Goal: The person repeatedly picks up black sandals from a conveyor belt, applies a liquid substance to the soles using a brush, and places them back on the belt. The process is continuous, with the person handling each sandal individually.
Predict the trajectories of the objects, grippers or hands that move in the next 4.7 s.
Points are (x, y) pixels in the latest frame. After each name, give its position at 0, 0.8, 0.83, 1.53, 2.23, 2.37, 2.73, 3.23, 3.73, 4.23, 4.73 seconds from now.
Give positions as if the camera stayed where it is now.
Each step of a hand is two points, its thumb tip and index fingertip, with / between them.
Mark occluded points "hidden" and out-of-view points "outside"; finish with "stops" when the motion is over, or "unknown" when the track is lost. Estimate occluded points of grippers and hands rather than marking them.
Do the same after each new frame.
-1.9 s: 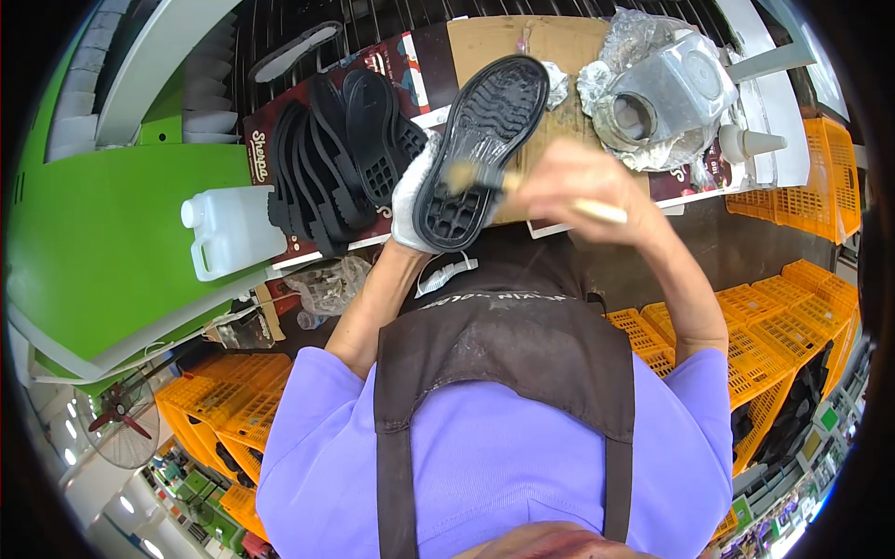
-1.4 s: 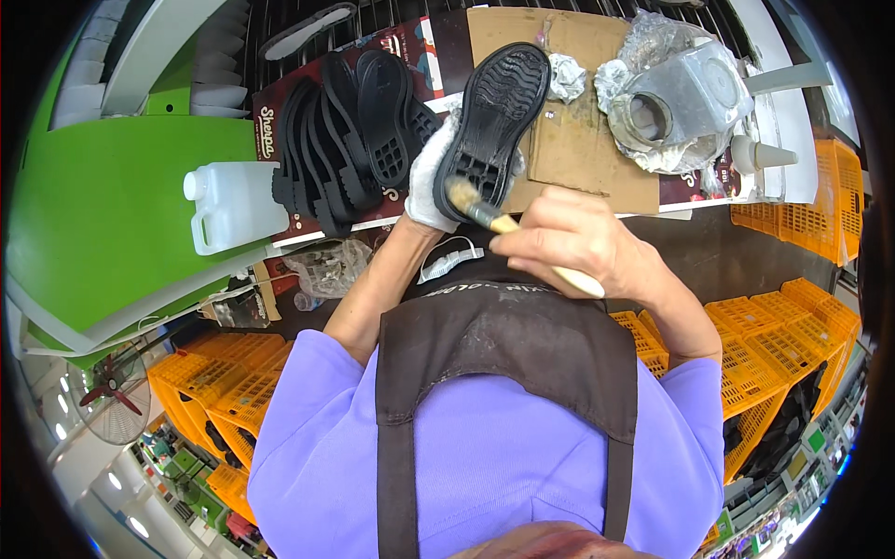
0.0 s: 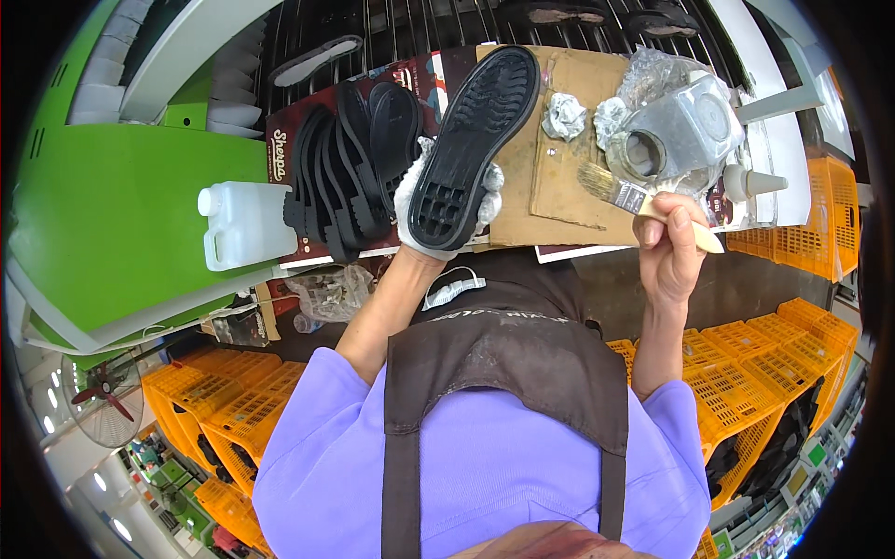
wooden-handled brush: (646, 204) (679, 199) (679, 201) (669, 233) (639, 227) (632, 219) (599, 193) (548, 173) (544, 173) (547, 181) (540, 179)
black rubber sole: (473, 147) (535, 101) (547, 69) hidden hidden hidden hidden hidden hidden hidden hidden
left hand: (421, 146)/(480, 142) (461, 98)/(555, 107) (465, 64)/(570, 77) unknown
right hand: (678, 215)/(657, 200) (706, 208)/(691, 199) (706, 211)/(692, 203) (684, 230)/(671, 224) (660, 226)/(645, 220) (653, 218)/(638, 214) (614, 195)/(602, 184) (564, 164)/(545, 164) (550, 166)/(537, 165) (552, 172)/(535, 171) (547, 173)/(532, 172)

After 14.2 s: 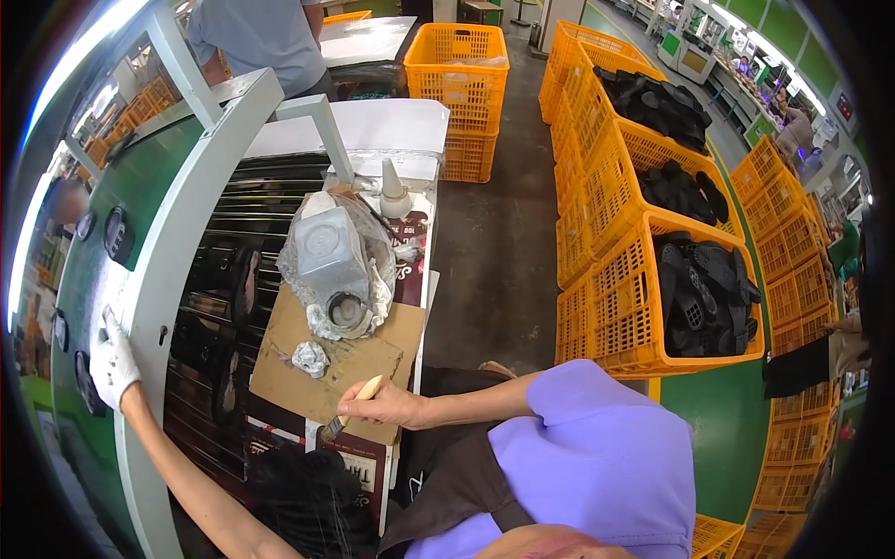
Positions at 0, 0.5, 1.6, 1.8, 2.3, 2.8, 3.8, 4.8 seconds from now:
wooden-handled brush: (351, 409) (360, 409) (450, 421) (422, 425) (351, 420) (358, 407) (362, 415) (363, 393)
left hand: (107, 310)/(106, 329) (110, 306)/(108, 328) (138, 297)/(113, 280) (128, 302)/(105, 294) (145, 315)/(119, 339) (140, 312)/(118, 348) (139, 307)/(113, 333) (310, 472)/(284, 480)
right hand: (341, 408)/(344, 413) (351, 409)/(351, 413) (433, 429)/(427, 429) (406, 431)/(404, 431) (341, 423)/(342, 426) (350, 409)/(350, 415) (355, 416)/(355, 422) (361, 386)/(360, 390)

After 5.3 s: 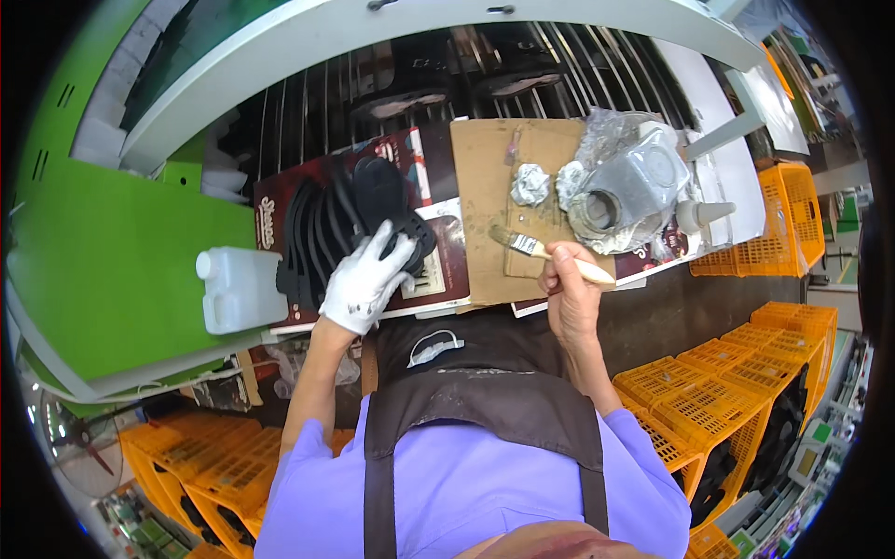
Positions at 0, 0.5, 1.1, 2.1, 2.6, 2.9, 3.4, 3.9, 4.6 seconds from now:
wooden-handled brush: (551, 254) (558, 247) (527, 236) (567, 234) (550, 245) (539, 257) (581, 267) (656, 259) (618, 220)
black rubber sole: (383, 203) (381, 202) (381, 221) (486, 180) (471, 203) (424, 215) (487, 189) (464, 206) (472, 230)
black rubber sole: (348, 203) (348, 203) (341, 206) (336, 213) (395, 193) stops
left hand: (400, 278)/(407, 240) (419, 232)/(380, 214) (361, 258)/(372, 223) (375, 242)/(338, 219) (441, 236)/(420, 215) (469, 252)/(479, 234) (484, 217)/(508, 208) (433, 190)/(483, 197) (428, 222)/(484, 234)
right hand: (559, 250)/(552, 250) (572, 242)/(562, 241) (515, 241)/(508, 236) (521, 266)/(559, 243) (508, 280)/(539, 261) (489, 299)/(520, 270) (554, 268)/(561, 262) (666, 264)/(640, 248) (607, 214)/(611, 214)

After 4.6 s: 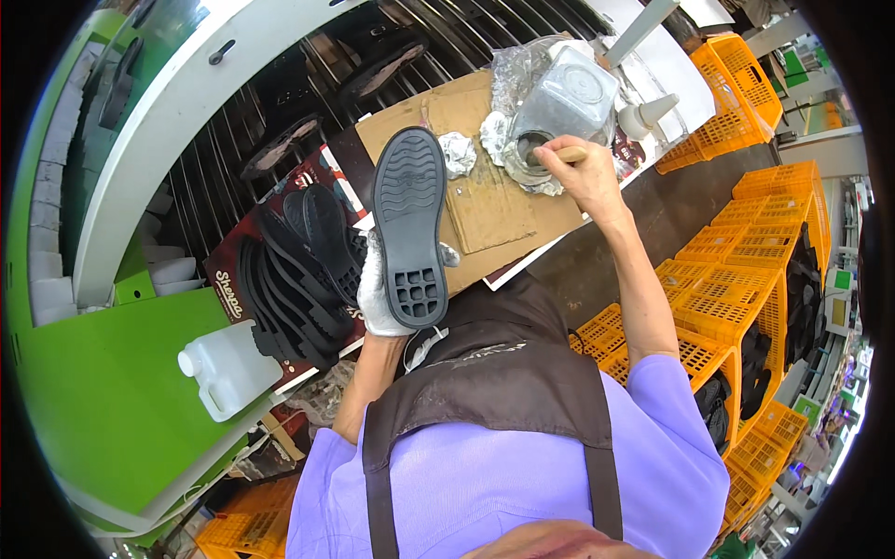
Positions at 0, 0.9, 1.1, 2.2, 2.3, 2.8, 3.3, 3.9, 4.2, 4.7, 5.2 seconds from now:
wooden-handled brush: (557, 155) (560, 165) (538, 173) (586, 177) (598, 174) (557, 210) (528, 217) (504, 234) (516, 230) (506, 231) (485, 250)
black rubber sole: (410, 226) (429, 192) (410, 185) (385, 207) (382, 207) (396, 204) (412, 220) (412, 226) (411, 225) (414, 225) (419, 227)
left hand: (361, 238)/(421, 226) (381, 193)/(429, 192) (367, 191)/(409, 168) (448, 221)/(405, 171) (452, 219)/(397, 165) (472, 208)/(410, 150) (489, 222)/(439, 158) (448, 220)/(426, 170) (485, 224)/(446, 168) (478, 229)/(434, 171) (438, 229)/(422, 173)
right hand: (543, 153)/(548, 151) (544, 164)/(547, 168) (529, 180)/(528, 175) (572, 174)/(572, 172) (589, 165)/(586, 167) (558, 247)/(567, 202) (502, 254)/(529, 202) (474, 261)/(501, 221) (493, 251)/(518, 220) (486, 238)/(506, 219) (465, 258)/(483, 238)

